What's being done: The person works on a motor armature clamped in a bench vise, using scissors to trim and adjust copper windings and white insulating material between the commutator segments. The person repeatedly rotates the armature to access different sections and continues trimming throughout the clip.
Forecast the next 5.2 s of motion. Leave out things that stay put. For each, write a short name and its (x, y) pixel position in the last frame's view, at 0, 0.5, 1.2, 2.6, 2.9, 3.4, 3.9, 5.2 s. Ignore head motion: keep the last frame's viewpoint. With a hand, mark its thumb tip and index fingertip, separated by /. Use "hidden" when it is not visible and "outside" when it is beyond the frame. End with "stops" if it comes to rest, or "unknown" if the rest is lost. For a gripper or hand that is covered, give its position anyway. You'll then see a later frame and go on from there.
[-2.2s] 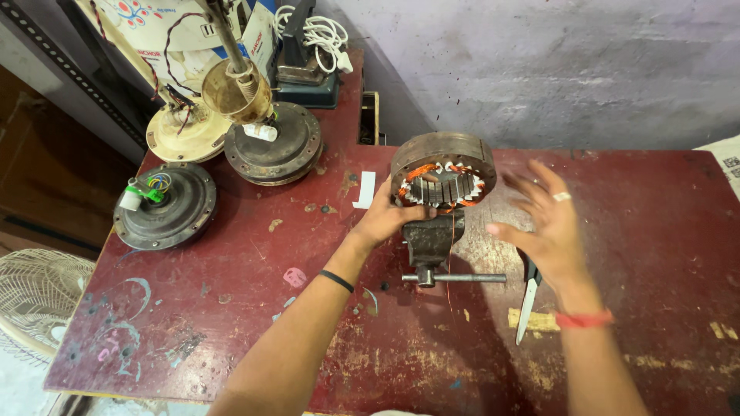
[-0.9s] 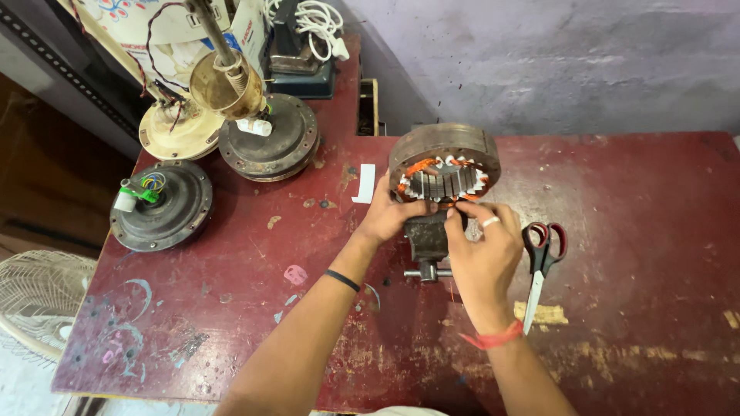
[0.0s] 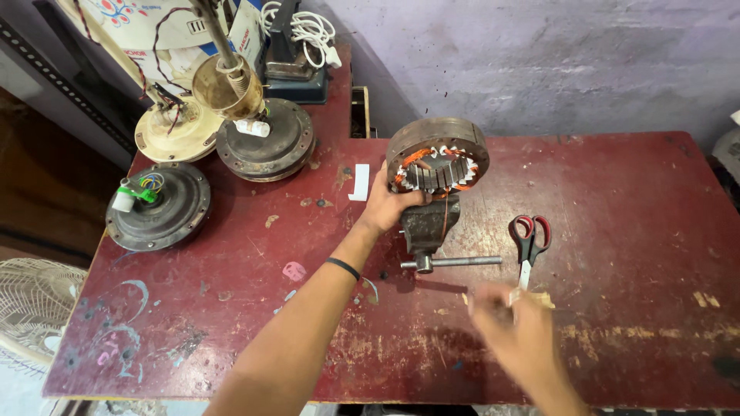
thin copper wire strand: (445, 225) (449, 213) (446, 227) (441, 201) (456, 163) (445, 158) (437, 190) (443, 197)
left hand: (425, 198)/(417, 162) (424, 197)/(419, 165) (432, 199)/(416, 151) (446, 224)/(436, 202) (360, 168)/(370, 160) (398, 108)/(428, 139) (405, 120)/(428, 137) (429, 197)/(422, 153)
right hand: (481, 310)/(478, 299) (453, 227)/(455, 226) (458, 370)/(463, 369) (459, 179)/(462, 173) (456, 165)/(462, 168) (445, 158)/(451, 161) (430, 205)/(439, 192) (441, 210)/(446, 200)

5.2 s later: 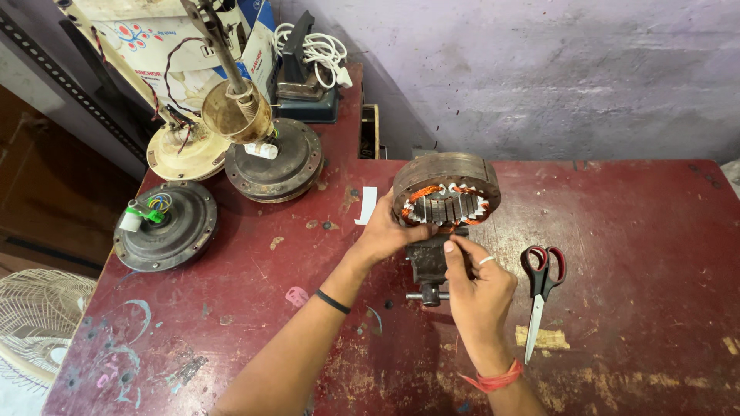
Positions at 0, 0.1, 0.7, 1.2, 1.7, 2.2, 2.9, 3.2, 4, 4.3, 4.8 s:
thin copper wire strand: (451, 233) (453, 233) (453, 231) (454, 242) (451, 250) hidden hidden (454, 239) (461, 254) (456, 255) hidden
right hand: (449, 248)/(454, 236) (451, 247)/(457, 234) (452, 242)/(458, 233) (437, 253)/(456, 237) (443, 233)/(449, 181) (450, 226)/(454, 190) (452, 235)/(480, 203) (455, 255)/(467, 248) (462, 271)/(467, 262) (462, 271)/(467, 261) (446, 223)/(460, 169)

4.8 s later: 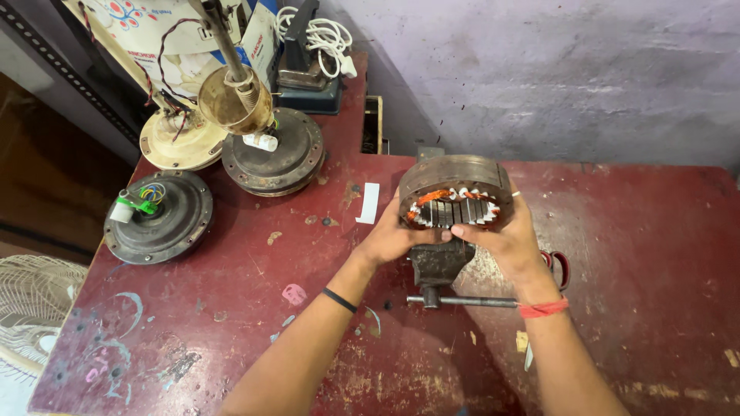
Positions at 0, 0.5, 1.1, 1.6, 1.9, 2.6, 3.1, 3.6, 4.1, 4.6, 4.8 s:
thin copper wire strand: hidden hidden hidden hidden hidden (465, 240) (462, 260) (465, 237) (461, 264) stops
left hand: (447, 238)/(433, 176) (443, 239)/(429, 168) (444, 239)/(430, 166) (447, 234)/(437, 181) (446, 237)/(440, 193) (446, 240)/(447, 203) (444, 238)/(440, 198) (442, 235)/(438, 196) (443, 237)/(435, 189) (440, 236)/(432, 190) (443, 235)/(439, 194)
right hand: (455, 230)/(473, 173) (456, 236)/(465, 189) (461, 241)/(458, 201) (462, 234)/(474, 182) (457, 232)/(492, 188) (467, 246)/(475, 240) (462, 370)/(464, 373) (461, 247)/(476, 234) (468, 302)/(468, 294) (547, 327)/(565, 321) (533, 313)/(555, 304)

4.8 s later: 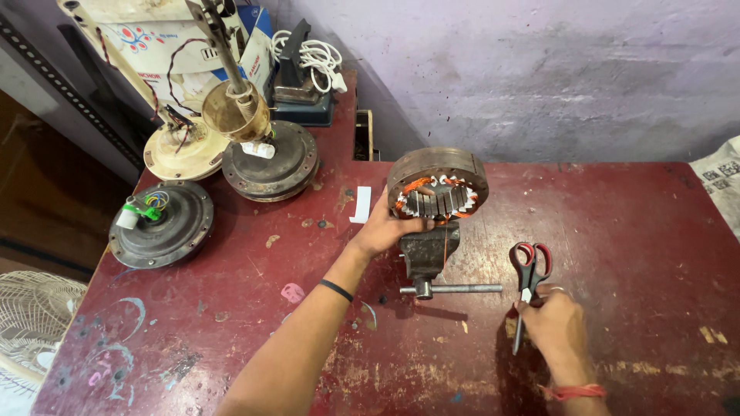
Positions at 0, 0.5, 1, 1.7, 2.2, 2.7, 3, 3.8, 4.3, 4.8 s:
red and black scissors: (526, 291) (592, 286) (480, 290) (467, 291) (455, 291) (458, 284) (457, 282) (609, 264) (520, 112) (430, 107)
left hand: (430, 227)/(425, 190) (429, 233)/(424, 178) (430, 231)/(427, 174) (430, 233)/(427, 172) (428, 230)/(425, 174) (425, 233)/(417, 169) (431, 234)/(420, 170) (429, 230)/(417, 173) (427, 228)/(412, 166) (429, 229)/(414, 164)
right hand: (520, 302)/(541, 293) (545, 289)/(545, 281) (454, 271)/(466, 265) (445, 272)/(458, 267) (440, 270)/(446, 263) (437, 263)/(449, 256) (438, 258)/(448, 252) (578, 236)/(594, 233) (501, 116)/(498, 124) (421, 128)/(425, 142)

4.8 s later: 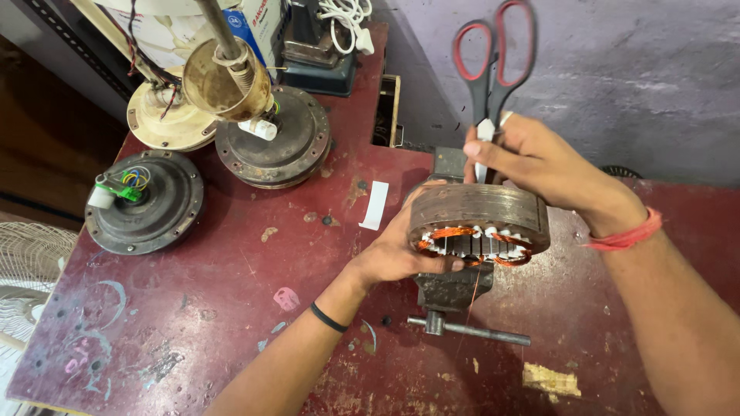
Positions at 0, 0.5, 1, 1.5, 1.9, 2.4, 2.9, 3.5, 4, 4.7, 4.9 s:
red and black scissors: (488, 120) (453, 141) (487, 133) (517, 168) (548, 143) (521, 140) (499, 159) (508, 140) (531, 176) (542, 394) (541, 378)
left hand: (457, 272)/(449, 183) (457, 270)/(450, 187) (456, 271)/(448, 187) (458, 274)/(457, 195) (461, 268)/(456, 187) (459, 266)/(455, 186) (463, 269)/(461, 188) (462, 267)/(462, 191) (461, 268)/(460, 190) (462, 267)/(459, 201) (463, 267)/(456, 202)
right hand: (469, 149)/(471, 165) (442, 172)/(442, 174) (470, 161)/(473, 171) (506, 176)/(498, 183) (525, 158)/(513, 167) (497, 166)/(488, 170) (484, 168)/(480, 191) (492, 152)/(498, 168) (526, 178)/(513, 183) (504, 355)/(506, 349) (505, 362)/(508, 349)

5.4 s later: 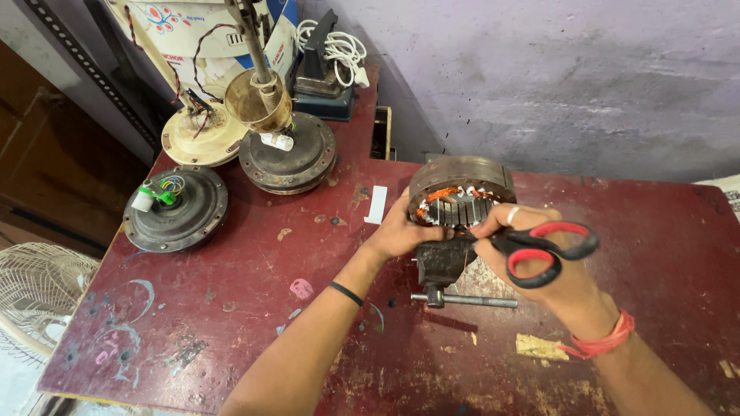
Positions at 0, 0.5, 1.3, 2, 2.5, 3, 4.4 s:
red and black scissors: (504, 242) (527, 282) (509, 291) (518, 265) (508, 312) (496, 307) (484, 313)
right hand: (481, 246)/(487, 236) (498, 260)/(501, 265) (478, 266)/(476, 265) (495, 253)/(497, 252) (485, 283)/(486, 281) (478, 276)/(479, 271) (472, 278)/(472, 276)

